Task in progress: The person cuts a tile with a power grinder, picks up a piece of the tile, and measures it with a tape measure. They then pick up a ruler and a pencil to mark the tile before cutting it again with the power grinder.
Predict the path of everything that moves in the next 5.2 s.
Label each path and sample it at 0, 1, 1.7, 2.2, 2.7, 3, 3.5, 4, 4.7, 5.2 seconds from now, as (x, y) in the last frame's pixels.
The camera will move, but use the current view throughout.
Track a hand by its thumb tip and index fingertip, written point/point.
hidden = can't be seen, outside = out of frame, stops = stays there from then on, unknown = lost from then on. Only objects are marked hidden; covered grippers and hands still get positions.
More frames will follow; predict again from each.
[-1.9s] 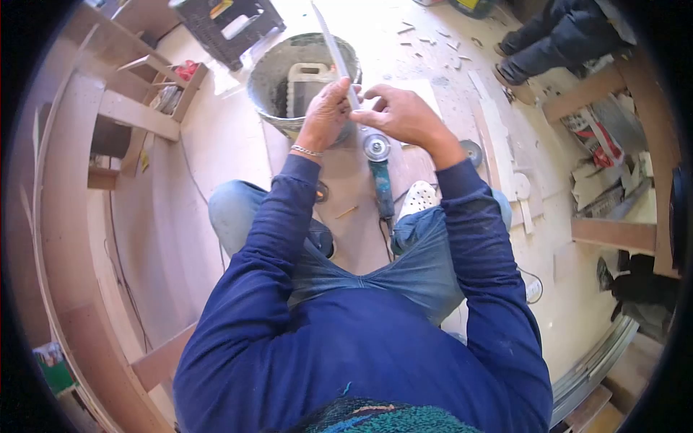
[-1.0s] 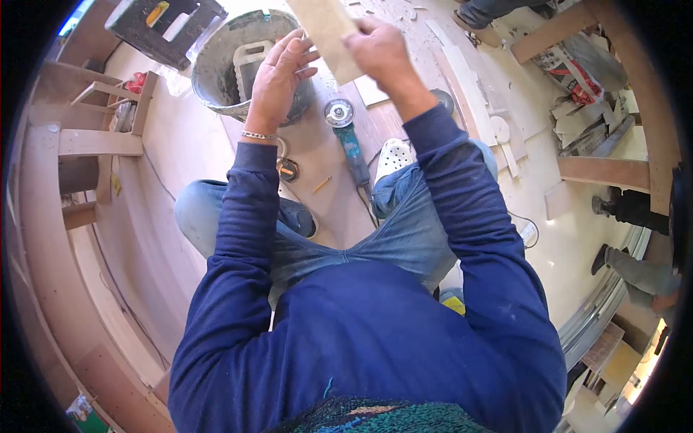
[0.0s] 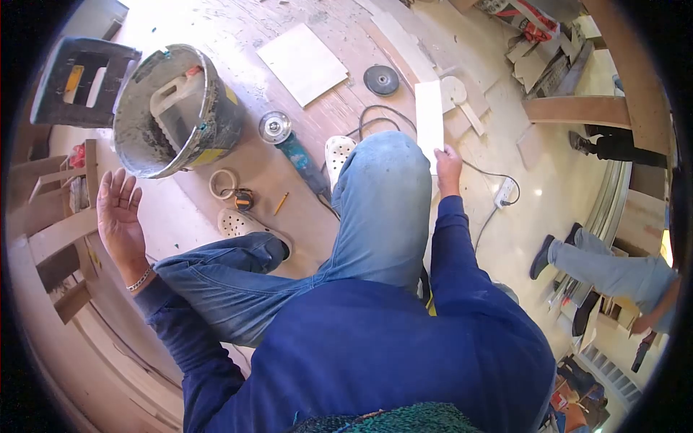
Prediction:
narrow white tile strip: (429, 121) (399, 125) (396, 138) (397, 139) (397, 137) (398, 130) (373, 121) stops
black and orange tape measure: (244, 199) (244, 199) (244, 199) (244, 199) (244, 199) (244, 199) (244, 199) (239, 194) (194, 115) (188, 116)
left hand: (101, 192)/(110, 173) (127, 171)/(131, 160) (131, 178)/(135, 169) (136, 178)/(138, 170) (138, 177)/(142, 169) (142, 176)/(145, 168) (223, 180)/(222, 178) (249, 191)/(244, 191) (175, 104)/(189, 81) (138, 96)/(151, 75)
right hand: (435, 149)/(434, 146) (402, 159)/(402, 160) (404, 160)/(405, 156) (402, 160)/(403, 157) (411, 160)/(412, 161) (394, 163)/(398, 157) outside (208, 38)/(221, 19) (157, 111)/(172, 94) (153, 126)/(136, 79)

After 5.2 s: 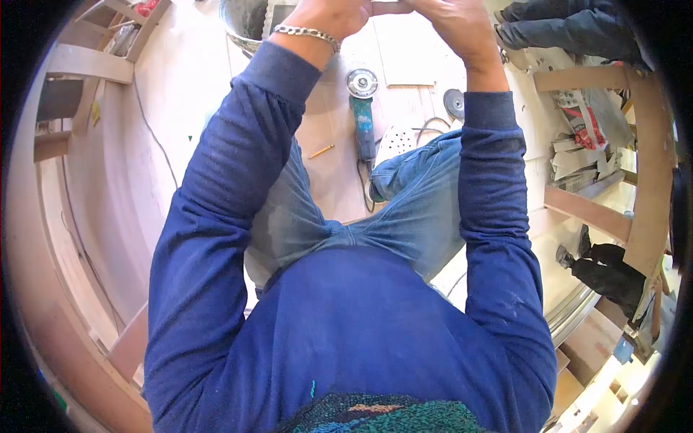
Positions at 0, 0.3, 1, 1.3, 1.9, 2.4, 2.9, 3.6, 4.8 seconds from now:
black and orange tape measure: (418, 11) (426, 8) (434, 24) (482, 67) (426, 124) (420, 129) stops
right hand: outside outside outside (478, 58)/(472, 51) (420, 122)/(421, 121) (416, 126)/(416, 128) stops

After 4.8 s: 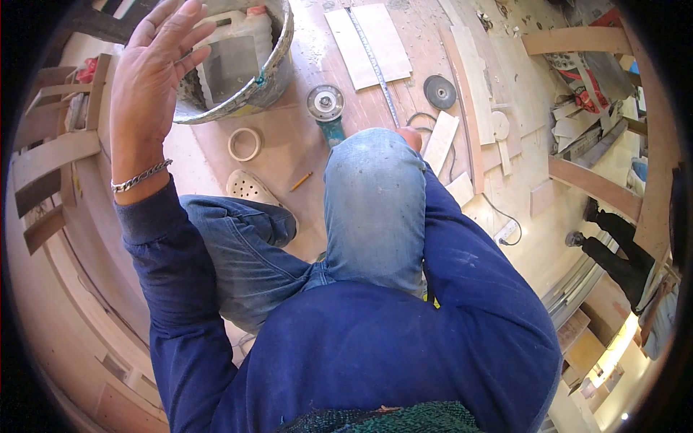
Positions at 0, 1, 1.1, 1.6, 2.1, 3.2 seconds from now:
black and orange tape measure: (402, 132) (402, 132) (402, 132) (403, 133) (397, 130) (398, 229)
left hand: outside outside outside (188, 3)/(177, 1) (214, 14)/(205, 7) (177, 90)/(178, 79)
right hand: (397, 132)/(397, 135) (398, 130)/(398, 134) (400, 129)/(399, 133) (397, 129)/(396, 132) (390, 126)/(389, 123) (396, 217)/(393, 219)

